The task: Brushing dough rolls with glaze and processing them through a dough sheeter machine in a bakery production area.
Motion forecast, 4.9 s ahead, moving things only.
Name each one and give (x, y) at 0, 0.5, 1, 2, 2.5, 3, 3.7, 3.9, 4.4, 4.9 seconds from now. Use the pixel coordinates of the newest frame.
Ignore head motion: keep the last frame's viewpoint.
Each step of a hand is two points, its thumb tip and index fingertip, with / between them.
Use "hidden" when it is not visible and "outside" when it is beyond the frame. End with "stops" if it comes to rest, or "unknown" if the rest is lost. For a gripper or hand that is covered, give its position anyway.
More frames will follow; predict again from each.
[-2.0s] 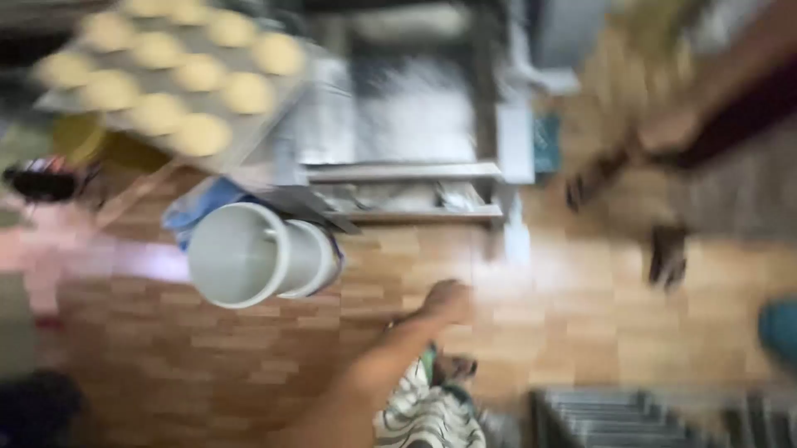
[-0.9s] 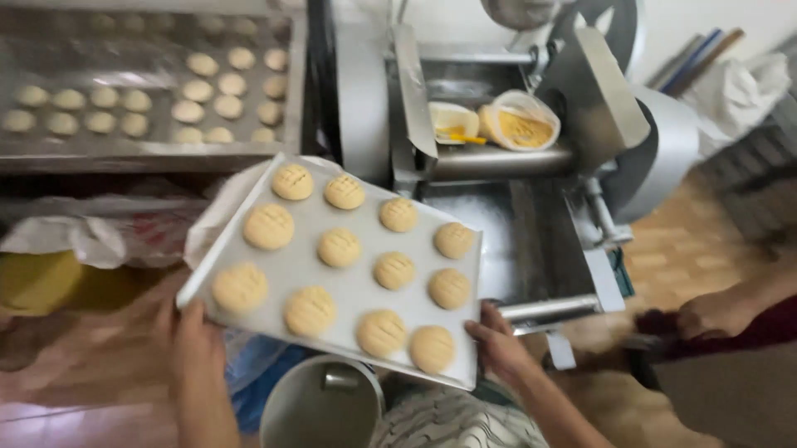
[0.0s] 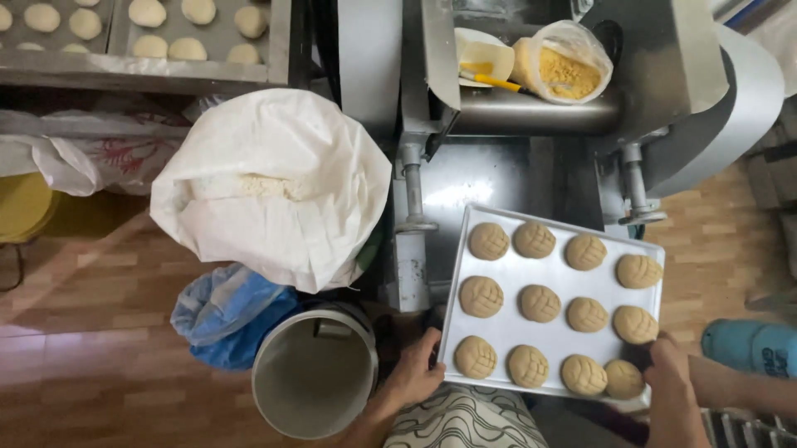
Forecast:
metal baking tray of scored round buns: (557, 309) (495, 269) (493, 265) (488, 275) (506, 274) (514, 270) stops
white plastic glaze tub with red print: (482, 59) (482, 59) (482, 59) (482, 59) (482, 59) (481, 48) (497, 28) (563, 78) (460, 357) (443, 347)
yellow pastry brush with black tip: (489, 81) (489, 81) (489, 81) (489, 81) (489, 81) (478, 54) (494, 38) (566, 90) (517, 367) (487, 361)
left hand: (440, 364)/(443, 347) (400, 326)/(401, 313) (407, 324)/(407, 312) (462, 377)/(452, 367) (442, 355)/(405, 362) (481, 321)/(458, 313) (517, 324)/(512, 316) (549, 289)/(539, 268) (437, 379)/(453, 333) (404, 345)/(425, 343)
right hand: (648, 369)/(649, 331) (592, 291)/(586, 279) (592, 279)/(594, 265) (585, 242)/(578, 226) (564, 115)/(571, 81) (498, 84)/(486, 57) (510, 64)/(512, 56) (591, 120)/(593, 118) (528, 378)/(514, 361) (491, 370)/(485, 368)

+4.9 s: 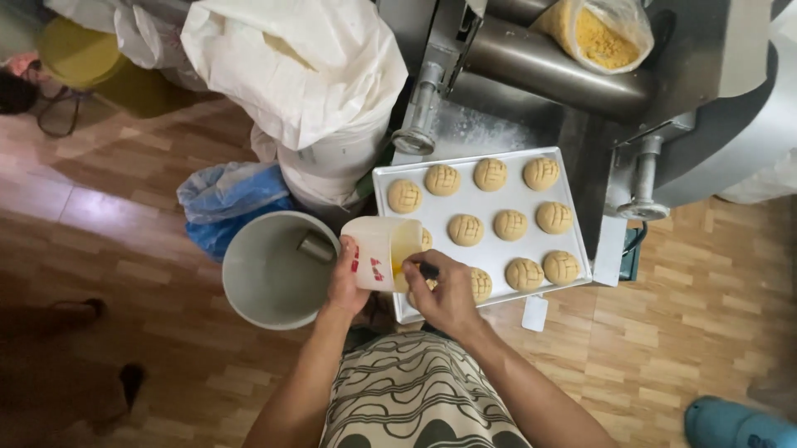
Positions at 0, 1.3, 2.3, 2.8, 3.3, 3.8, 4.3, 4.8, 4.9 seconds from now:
white plastic glaze tub with red print: (382, 254) (343, 223) (393, 189) (385, 191) (406, 186) (438, 174) (418, 180) (398, 189) (401, 189)
yellow pastry brush with black tip: (413, 266) (460, 199) (503, 190) (466, 183) (519, 181) (554, 180) (511, 178) (519, 183) (555, 177)
left hand: (343, 231)/(365, 241) (301, 204)/(333, 211) (362, 161)/(385, 175) (352, 167)/(372, 171) (381, 158)/(398, 167) (420, 135)/(432, 152) (395, 148)/(412, 154) (370, 157)/(390, 160) (375, 156)/(394, 160)
right hand: (410, 264)/(406, 263) (467, 185)/(462, 195) (535, 173)/(523, 186) (479, 164)/(476, 174) (544, 166)/(531, 181) (592, 167)/(578, 178) (524, 161)/(521, 170) (533, 171)/(529, 186) (564, 162)/(555, 175)

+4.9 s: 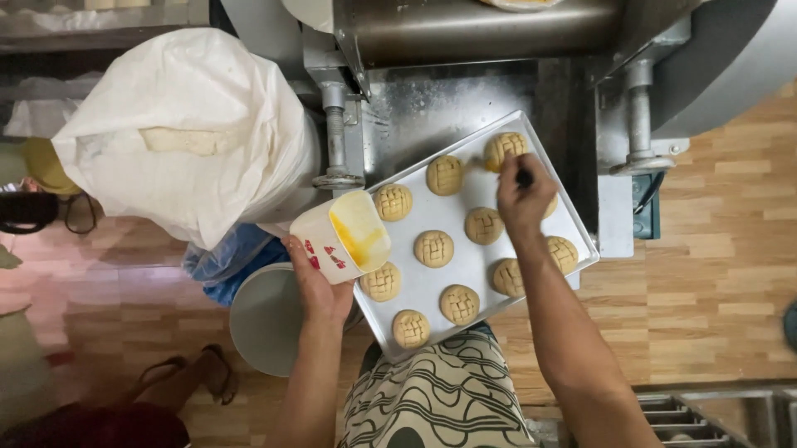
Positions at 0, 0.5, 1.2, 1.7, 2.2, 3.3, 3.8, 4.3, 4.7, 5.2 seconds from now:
white plastic glaze tub with red print: (341, 236) (409, 218) (436, 194) (423, 227) (497, 209) (455, 245) (453, 246) (467, 256) (424, 270) (402, 287)
yellow pastry brush with black tip: (511, 171) (464, 243) (560, 128) (550, 162) (563, 217) (606, 187) (597, 210) (524, 256) (537, 218) (515, 223)
left hand: (281, 235)/(315, 218) (363, 194)/(391, 199) (382, 191)/(413, 179) (367, 232)/(393, 207) (451, 192)/(470, 201) (393, 252)/(424, 225) (396, 255)/(420, 229) (410, 254)/(439, 247) (371, 283)/(406, 266) (343, 309)/(372, 277)
right hand: (510, 159)/(503, 176) (472, 218)/(469, 236) (579, 118)/(572, 135) (554, 150)/(554, 166) (580, 196)/(576, 210) (620, 170)/(616, 193) (619, 191)/(619, 215) (526, 233)/(528, 247) (559, 188)/(560, 202) (520, 202)/(522, 224)

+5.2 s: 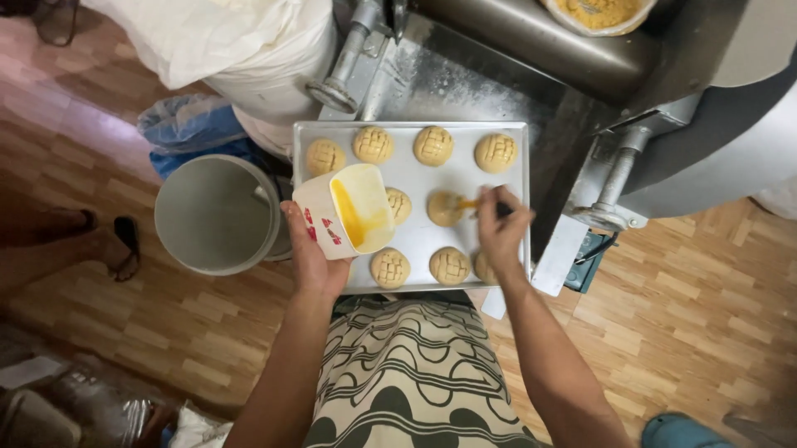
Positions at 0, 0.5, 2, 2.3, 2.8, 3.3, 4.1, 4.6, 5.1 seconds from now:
white plastic glaze tub with red print: (345, 210) (338, 217) (235, 194) (215, 191) (260, 203) (241, 196) (240, 199) (287, 219) (272, 223)
yellow pastry brush with black tip: (473, 204) (458, 226) (391, 226) (375, 236) (311, 231) (361, 223) (348, 232) (334, 257) (379, 283)
left hand: (279, 199)/(322, 190) (284, 199)/(320, 203) (173, 169)/(224, 182) (145, 168)/(204, 183) (214, 168)/(252, 192) (186, 165)/(234, 188) (182, 175)/(226, 194) (243, 179)/(277, 206) (220, 192)/(259, 206)
right hand: (486, 187)/(479, 208) (477, 209)/(463, 229) (405, 215)/(399, 226) (383, 225)/(378, 240) (326, 210)/(325, 222) (380, 210)/(372, 226) (364, 226)/(354, 247) (357, 244)/(349, 258) (393, 271)/(383, 285)

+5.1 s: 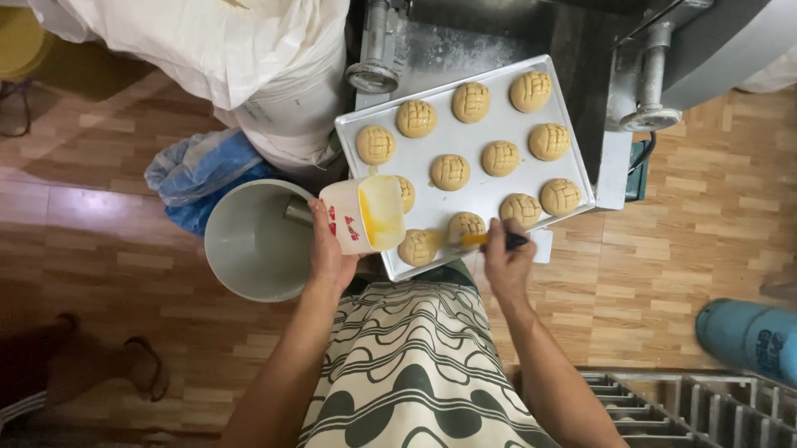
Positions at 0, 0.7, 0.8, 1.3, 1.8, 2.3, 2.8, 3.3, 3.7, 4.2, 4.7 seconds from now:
white plastic glaze tub with red print: (362, 214) (356, 215) (359, 215) (396, 219) (421, 198) (425, 193) (409, 196) (409, 199) (467, 214) (494, 210) (504, 212)
yellow pastry brush with black tip: (479, 239) (448, 270) (455, 264) (498, 241) (524, 233) (490, 231) (488, 257) (525, 242) (505, 236) (614, 207) (597, 198)
left hand: (308, 197)/(343, 202) (301, 199)/(337, 201) (306, 196)/(341, 200) (350, 182)/(381, 200) (376, 165)/(403, 181) (376, 156)/(408, 167) (354, 159)/(389, 173) (359, 163)/(393, 176) (425, 174)/(443, 189) (455, 190)/(474, 202) (458, 207)/(486, 208)
right hand: (490, 223)/(483, 239) (455, 258)/(457, 278) (463, 251)/(461, 274) (526, 226)/(509, 241) (563, 220)/(553, 234) (503, 215)/(498, 236) (489, 243)/(493, 262) (542, 234)/(535, 252) (526, 230)/(517, 249) (649, 183)/(642, 201) (610, 180)/(604, 198)

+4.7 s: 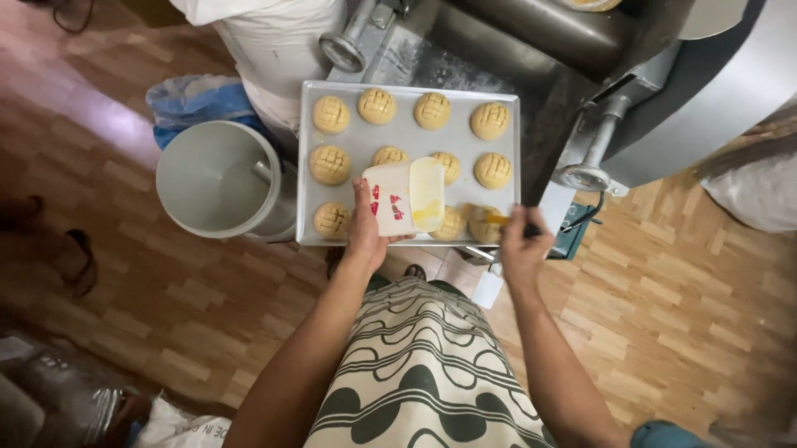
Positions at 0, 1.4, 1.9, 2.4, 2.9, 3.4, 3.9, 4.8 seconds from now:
white plastic glaze tub with red print: (403, 197) (419, 202) (431, 197) (445, 193) (449, 209) (449, 201) (418, 199) (418, 196)
yellow pastry brush with black tip: (502, 220) hidden hidden (489, 197) (560, 230) (531, 228) (522, 241) (562, 235)
left hand: (357, 173)/(391, 190) (366, 184)/(403, 199) (373, 180)/(407, 189) (423, 186)/(419, 172) (406, 178)/(430, 201) (408, 172)/(432, 193) (366, 175)/(402, 191) (370, 171)/(400, 189)

